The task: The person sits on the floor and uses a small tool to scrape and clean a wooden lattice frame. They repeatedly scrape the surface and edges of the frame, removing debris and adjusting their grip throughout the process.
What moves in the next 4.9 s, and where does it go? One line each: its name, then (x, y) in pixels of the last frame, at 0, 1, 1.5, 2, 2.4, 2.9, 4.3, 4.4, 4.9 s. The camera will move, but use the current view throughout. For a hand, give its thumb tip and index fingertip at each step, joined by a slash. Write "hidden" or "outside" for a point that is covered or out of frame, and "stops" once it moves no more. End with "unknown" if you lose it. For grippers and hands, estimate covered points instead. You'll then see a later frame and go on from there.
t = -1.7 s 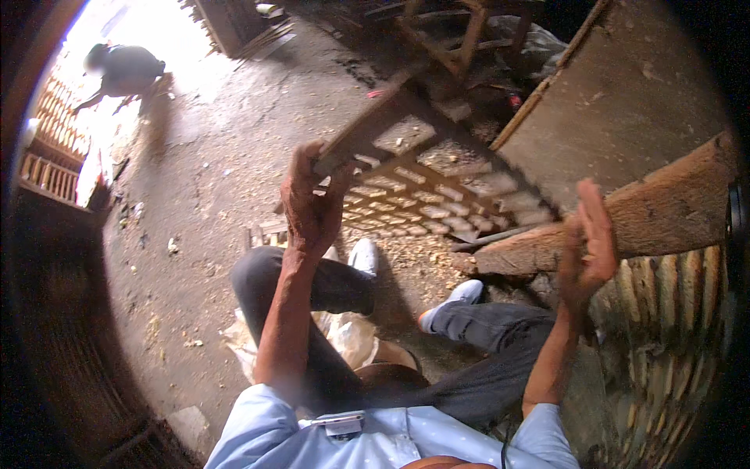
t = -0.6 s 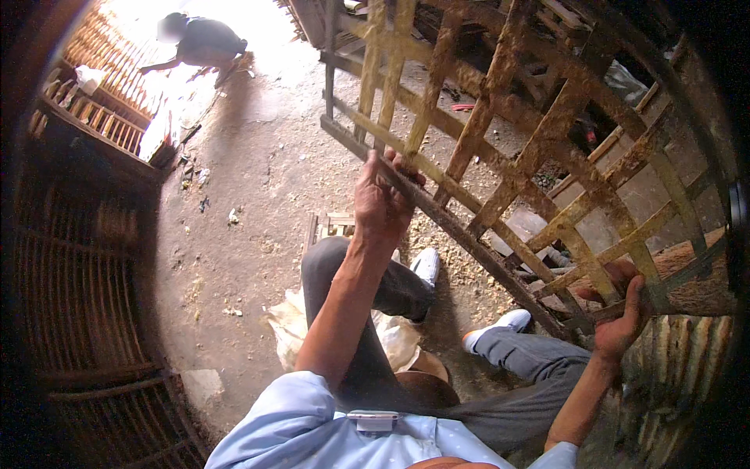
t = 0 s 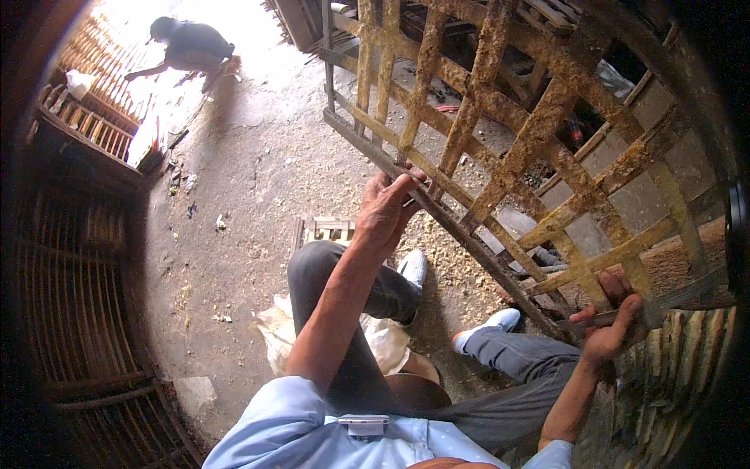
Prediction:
woven bamboo lattice frame: (521, 131) (524, 122) (509, 126) (509, 124) (509, 127) (531, 123) (562, 159) (564, 163) (550, 171)
left hand: (411, 175)/(413, 168) (393, 167)/(411, 167) (355, 160)/(370, 166) (339, 155)/(353, 155) (338, 147)/(356, 144) (401, 172)/(396, 157) (436, 203)/(441, 192) (465, 230)/(469, 220) (487, 237)/(473, 232)
right hand: (637, 294)/(615, 267) (640, 299)/(611, 273) (641, 305)/(619, 279) (644, 299)/(623, 278) (647, 297)/(629, 270) (650, 290)/(628, 262) (643, 282)/(620, 258) (635, 292)/(613, 264) (614, 285)/(589, 265)

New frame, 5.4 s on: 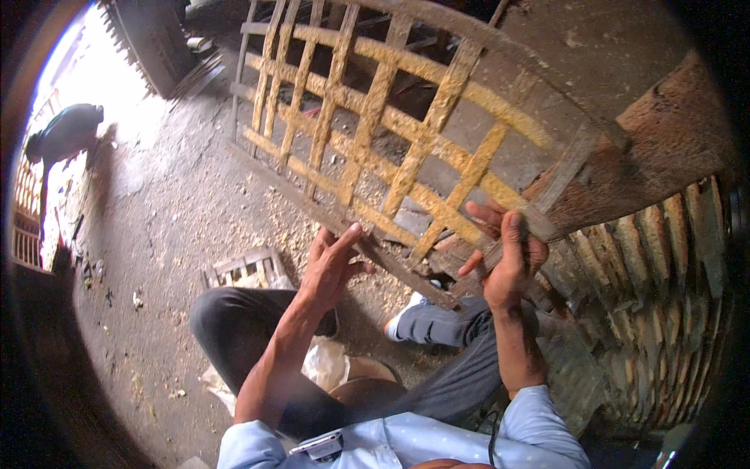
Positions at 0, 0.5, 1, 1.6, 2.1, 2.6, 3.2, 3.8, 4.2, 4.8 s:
woven bamboo lattice frame: (404, 129) (378, 141) (316, 216) (335, 155) (374, 156) (368, 138) (374, 136) (376, 136) (374, 134) (375, 128)
left hand: (354, 225)/(359, 228) (294, 195)/(321, 200) (250, 209)/(270, 184) (280, 236)/(280, 178) (337, 238)/(342, 223) (314, 218)/(323, 217) (305, 212)/(322, 219) (285, 204)/(303, 201) (307, 212)/(307, 207) (290, 216)/(303, 197)
right hand: (517, 211)/(486, 201) (473, 250)/(460, 224) (432, 254)/(417, 232) (493, 192)/(462, 179) (492, 202)/(470, 191) (501, 217)/(483, 198) (518, 216)/(492, 205) (519, 220)/(516, 202) (521, 226)/(512, 216) (540, 211)/(523, 198)

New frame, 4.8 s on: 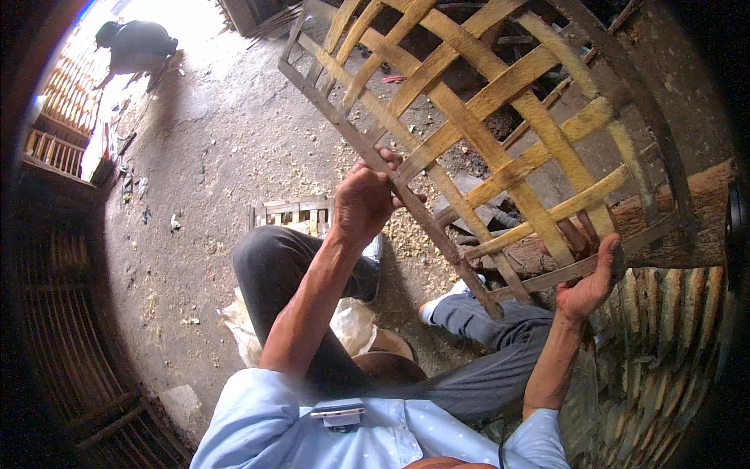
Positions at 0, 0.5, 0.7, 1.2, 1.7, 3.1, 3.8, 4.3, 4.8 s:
woven bamboo lattice frame: (480, 108) (478, 107) (479, 106) (488, 108) (485, 110) (453, 179) (394, 124) (347, 92) (430, 115)
left hand: (373, 171)/(390, 156) (372, 173)/(394, 164) (372, 171)/(393, 163) (379, 168)/(395, 160) (390, 164)/(405, 165) (398, 172)/(395, 147) (322, 138)/(305, 136) (277, 135)/(276, 127) (290, 143)/(307, 133)
right hand: (611, 238)/(595, 220) (612, 239)/(595, 222) (617, 237)/(593, 218) (606, 237)/(585, 217) (589, 232)/(581, 216) (513, 241)/(512, 231) (556, 221)/(585, 192) (534, 216)/(564, 188) (584, 209)/(566, 189)

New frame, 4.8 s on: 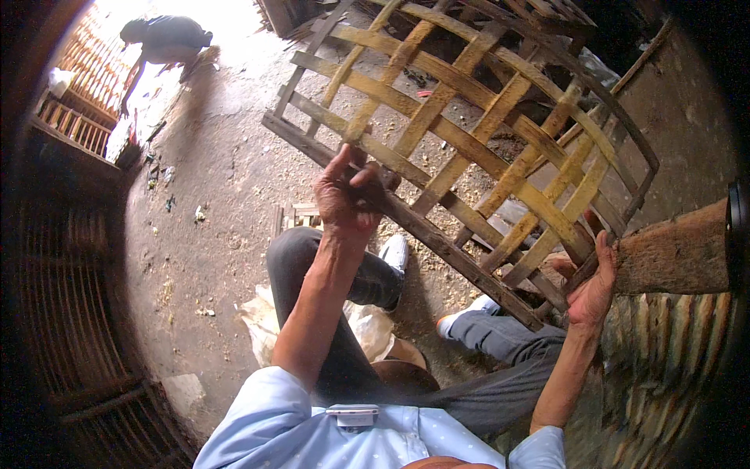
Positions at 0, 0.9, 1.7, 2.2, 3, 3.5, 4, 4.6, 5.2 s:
woven bamboo lattice frame: (475, 135) (492, 133) (506, 130) (507, 130) (503, 125) (503, 103) (511, 122) (537, 196) (531, 209)
left hand: (338, 148)/(355, 140) (395, 161)/(392, 157) (384, 162)/(395, 152) (409, 174)/(401, 160) (394, 159)/(401, 142) (400, 160)/(397, 145) (396, 165)/(400, 158) (336, 149)/(316, 141) (334, 133)/(312, 123)
right hand: (606, 232)/(591, 213) (625, 237)/(605, 220) (616, 266)/(614, 251) (617, 274)/(615, 254) (607, 265)/(602, 246) (595, 256)/(596, 239) (583, 259)/(587, 243) (606, 238)/(585, 217) (559, 246)/(544, 237)

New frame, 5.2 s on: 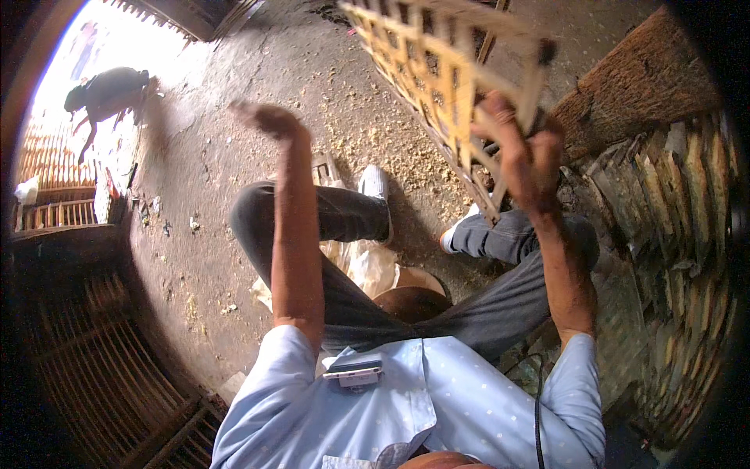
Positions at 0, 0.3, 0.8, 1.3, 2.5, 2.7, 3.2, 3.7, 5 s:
woven bamboo lattice frame: (445, 76) (449, 81) (448, 101) (401, 111) (300, 70) (331, 61) (344, 40) (345, 37) (351, 29)
left hand: (247, 97)/(235, 98) (263, 95)/(262, 92) (443, 162)/(415, 97) (339, 130)/(343, 107) (149, 207)/(169, 149) (242, 139)/(243, 133) (267, 146)/(262, 130) (270, 147)/(267, 128) (267, 147)/(267, 127)
right hand: (493, 102)/(480, 102) (533, 78)/(514, 72) (501, 90)/(487, 89) (363, 117)/(390, 114) (472, 74)/(456, 82) (495, 76)/(480, 77) (546, 82)/(532, 76) (562, 85)/(545, 72) (548, 83)/(535, 72)

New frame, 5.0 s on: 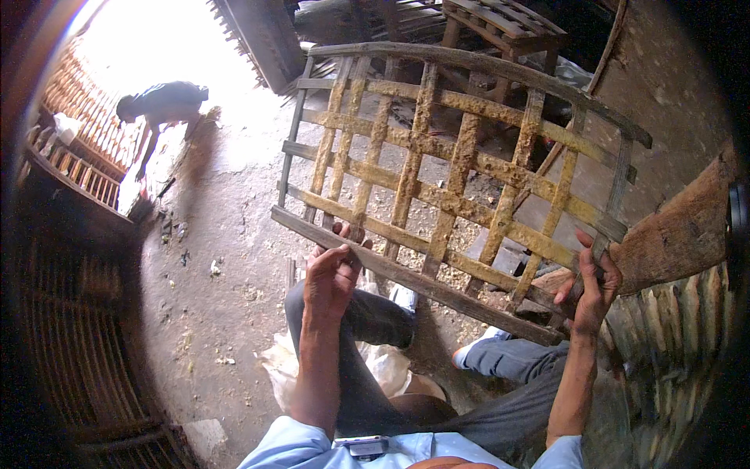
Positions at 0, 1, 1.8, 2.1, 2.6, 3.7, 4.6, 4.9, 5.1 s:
woven bamboo lattice frame: (451, 170) (451, 209) (524, 234) (526, 214) (522, 178) (425, 167) (284, 179) (292, 187) (290, 186)
left hand: (341, 248)/(341, 226) (312, 227)/(332, 219) (301, 341)/(303, 332) (394, 337)/(381, 331) (389, 334)/(375, 336) (348, 215)/(359, 189) (330, 218)/(311, 200) (322, 222)/(312, 204) (320, 222)/(311, 205)
right hand: (590, 252)/(581, 239) (587, 252)/(569, 229) (546, 246)/(556, 249) (550, 225)/(551, 234) (531, 213)/(536, 215) (539, 224)/(504, 233) (466, 315)/(483, 325) (463, 322)/(479, 332) (460, 348)/(476, 357)

